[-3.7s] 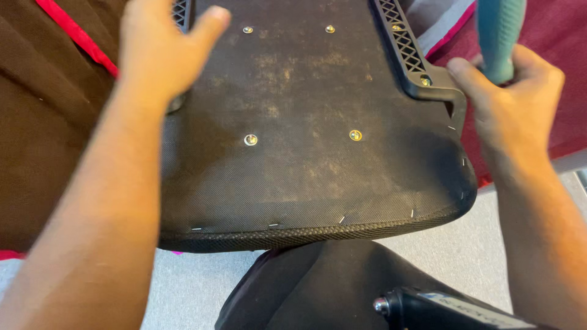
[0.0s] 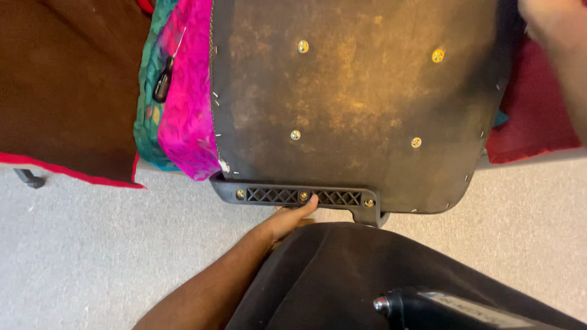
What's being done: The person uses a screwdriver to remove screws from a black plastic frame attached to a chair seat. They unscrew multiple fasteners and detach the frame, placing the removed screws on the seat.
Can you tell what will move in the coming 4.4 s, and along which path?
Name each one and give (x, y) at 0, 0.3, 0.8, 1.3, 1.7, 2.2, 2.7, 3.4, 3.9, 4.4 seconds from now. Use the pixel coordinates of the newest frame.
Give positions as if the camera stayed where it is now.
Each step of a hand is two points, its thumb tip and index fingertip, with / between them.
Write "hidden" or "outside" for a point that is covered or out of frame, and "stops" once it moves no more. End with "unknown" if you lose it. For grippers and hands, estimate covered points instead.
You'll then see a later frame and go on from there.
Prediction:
black chair seat with armrests: (358, 92) (369, 92) (350, 82) stops
left hand: (316, 200)/(317, 214) (299, 208)/(300, 218) (340, 18)/outside outside outside outside outside outside outside outside

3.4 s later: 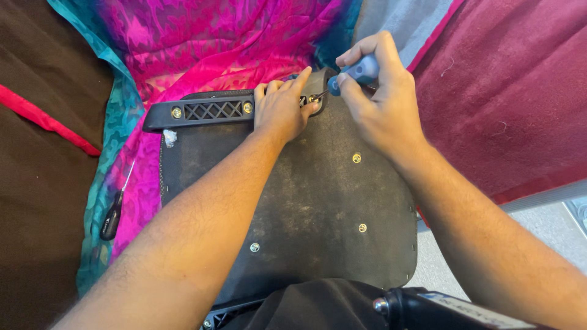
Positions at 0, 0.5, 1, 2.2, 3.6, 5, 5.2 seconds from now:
blue-handled screwdriver: (345, 80) (331, 80) (346, 89) (347, 99) (354, 83) (338, 75) (341, 77)
left hand: (317, 106)/(308, 66) (316, 108)/(306, 67) (319, 107)/(314, 68) (309, 117)/(290, 88) (322, 109)/(316, 61) (329, 93)/(325, 87) (328, 95)/(322, 89)
right hand: (342, 78)/(352, 61) (346, 28)/(343, 65) (359, 71)/(363, 86) (375, 109)/(340, 93) (354, 93)/(363, 94) (334, 77)/(333, 61) (348, 89)/(346, 81)

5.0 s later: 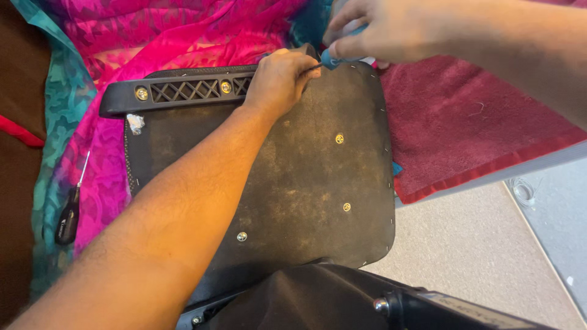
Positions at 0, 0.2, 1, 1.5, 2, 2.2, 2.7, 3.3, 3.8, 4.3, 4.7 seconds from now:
blue-handled screwdriver: (336, 55) (339, 57) (341, 55) (347, 47) (358, 51) (355, 51) (355, 57) (356, 56) (353, 54) (349, 61) (353, 59)
left hand: (321, 74)/(317, 67) (320, 76)/(314, 69) (297, 82)/(309, 43) (279, 74)/(285, 45) (271, 96)/(251, 59) stops
right hand: (333, 57)/(331, 39) (346, 71)/(344, 62) (351, 44)/(350, 31) (364, 28)/(379, 2) (373, 38)/(388, 3) (366, 35)/(382, 5) (370, 41)/(390, 7) (373, 37)/(386, 10) (367, 37)/(386, 7) (360, 48)/(371, 21) (362, 39)/(386, 8)

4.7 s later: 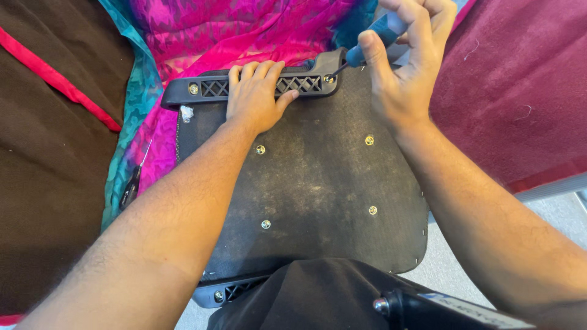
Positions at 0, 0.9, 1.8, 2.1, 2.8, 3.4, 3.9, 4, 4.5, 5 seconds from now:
blue-handled screwdriver: (360, 50) (366, 44) (362, 48) (361, 50) (357, 52) (364, 49) (360, 48) (364, 49) (359, 48) (385, 51)
right hand: (369, 32)/(387, 1) (384, 26)/outside (379, 23)/(392, 8) (379, 30)/(385, 12) (368, 39)/(374, 14) (373, 37)/(377, 9) (370, 39)/(387, 2) (379, 42)/(391, 2) (367, 43)/(384, 3) (407, 44)/(434, 7)

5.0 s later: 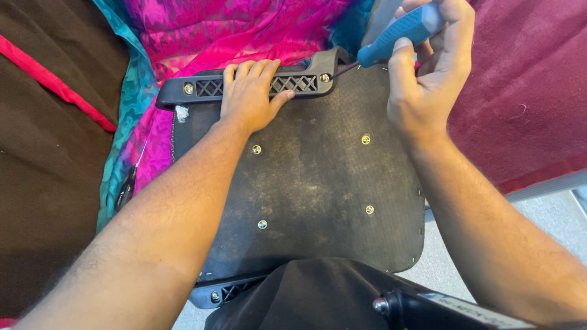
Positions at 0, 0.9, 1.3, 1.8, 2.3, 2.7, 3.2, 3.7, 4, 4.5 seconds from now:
blue-handled screwdriver: (378, 50) (264, 59) (259, 58) (255, 57) (253, 58) (251, 56) (303, 51) (350, 52) (351, 55) (349, 58)
brass screw: (325, 78) (309, 80) (309, 80) (309, 80) (309, 80) (309, 80) (309, 80) (317, 80) stops
left hand: (291, 95)/(275, 59) (257, 103)/(241, 65) stops
right hand: (400, 43)/(424, 6) (274, 54)/(290, 18) (268, 50)/(283, 19) (263, 51)/(282, 20) (262, 50)/(280, 20) (258, 44)/(287, 19) (315, 32)/(341, 11) (364, 32)/(392, 13) (365, 35)/(391, 20) (362, 39)/(387, 24)

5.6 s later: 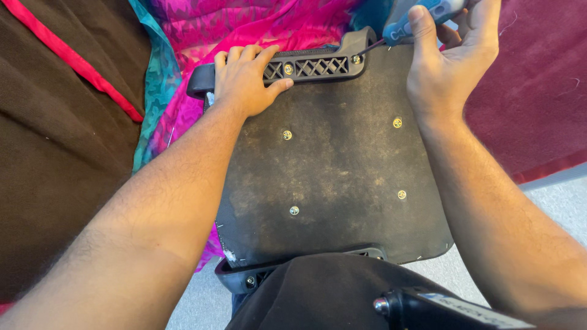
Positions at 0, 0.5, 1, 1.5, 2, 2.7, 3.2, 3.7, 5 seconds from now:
blue-handled screwdriver: (400, 29) (400, 27) (404, 24) (398, 23) (399, 28) (397, 25) (403, 24) (430, 89) (384, 100)
left hand: (291, 84)/(274, 45) (291, 83)/(274, 45) (290, 84)/(273, 45) (289, 84)/(272, 45) (289, 85)/(272, 46) (290, 84)/(273, 46) (290, 84)/(273, 46) (291, 84)/(276, 44) (359, 64)/(364, 47)
right hand: (416, 8)/outside (423, 8)/outside (426, 6)/outside outside (416, 10)/outside (416, 3)/outside outside (425, 35)/(438, 17) (358, 118)/(390, 63)

